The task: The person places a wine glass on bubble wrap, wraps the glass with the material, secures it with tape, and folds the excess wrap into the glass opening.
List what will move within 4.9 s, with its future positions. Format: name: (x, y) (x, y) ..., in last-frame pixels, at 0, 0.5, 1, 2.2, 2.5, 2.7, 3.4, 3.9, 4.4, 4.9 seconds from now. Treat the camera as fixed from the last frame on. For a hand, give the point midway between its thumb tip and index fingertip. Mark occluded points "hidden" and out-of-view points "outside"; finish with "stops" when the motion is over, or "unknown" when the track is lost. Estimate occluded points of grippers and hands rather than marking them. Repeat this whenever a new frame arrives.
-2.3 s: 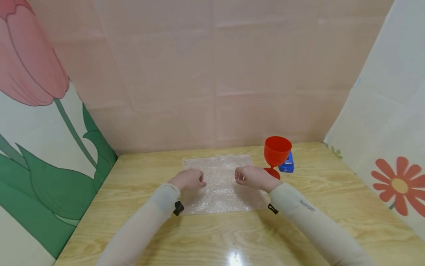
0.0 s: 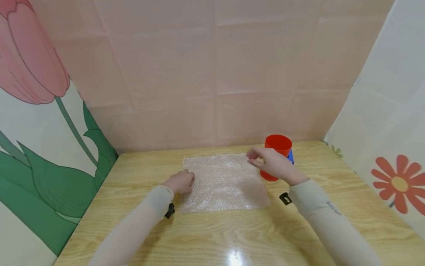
clear bubble wrap sheet: (222, 182) (222, 182) (222, 182) (222, 182) (222, 182) (222, 182) (229, 182) (234, 181) stops
right hand: (257, 160) (294, 136) (288, 152) (281, 145) stops

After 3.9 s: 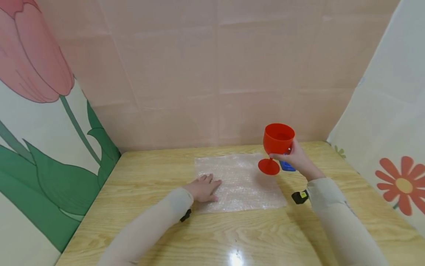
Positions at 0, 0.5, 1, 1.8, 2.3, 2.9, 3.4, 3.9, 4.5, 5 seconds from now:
red plastic wine glass: (275, 148) (275, 148) (276, 147) (275, 148) (275, 149) (273, 148) (247, 158) (218, 168) (214, 176) (213, 177)
right hand: (283, 144) (282, 144) (284, 144) (282, 145) (283, 146) (280, 145) (258, 149) (229, 159) (222, 170) (223, 171)

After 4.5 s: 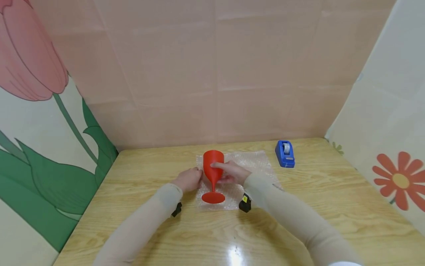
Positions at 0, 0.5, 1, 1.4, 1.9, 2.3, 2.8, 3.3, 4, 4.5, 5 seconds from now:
left hand: (208, 181) (208, 182) (206, 174) (208, 175) (216, 171) (217, 171) (222, 171) (224, 170) (227, 168) (218, 169) (220, 169)
right hand: (221, 168) (222, 169) (223, 169) (224, 169) (223, 169) (224, 169) (229, 171) (233, 170) (232, 165) stops

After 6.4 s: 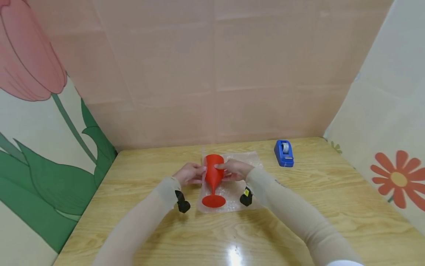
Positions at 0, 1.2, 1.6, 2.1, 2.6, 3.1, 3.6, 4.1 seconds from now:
right hand: (225, 168) (233, 169) (229, 168) (226, 169) (228, 169) (228, 169) (225, 169) (223, 170)

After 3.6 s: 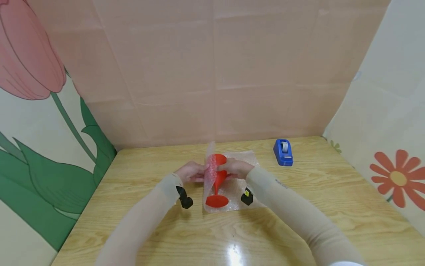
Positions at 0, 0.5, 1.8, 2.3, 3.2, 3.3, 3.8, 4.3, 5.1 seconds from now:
clear bubble wrap sheet: (228, 185) (224, 186) (225, 184) (224, 184) (225, 184) (225, 184) (223, 185) stops
right hand: (224, 168) (222, 169) (231, 170) (229, 169) (228, 171) (228, 171) (227, 171) (223, 172) (233, 167)

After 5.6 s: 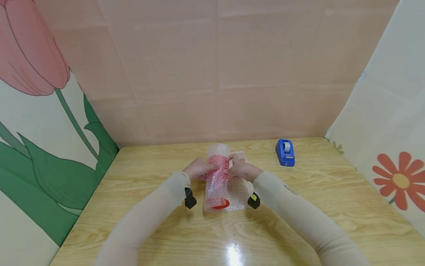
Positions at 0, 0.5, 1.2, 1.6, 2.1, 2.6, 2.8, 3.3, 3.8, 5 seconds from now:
right hand: (234, 167) (236, 171) (228, 173) (228, 173) (231, 171) (229, 170) (227, 170) (229, 173) (235, 176) (232, 174)

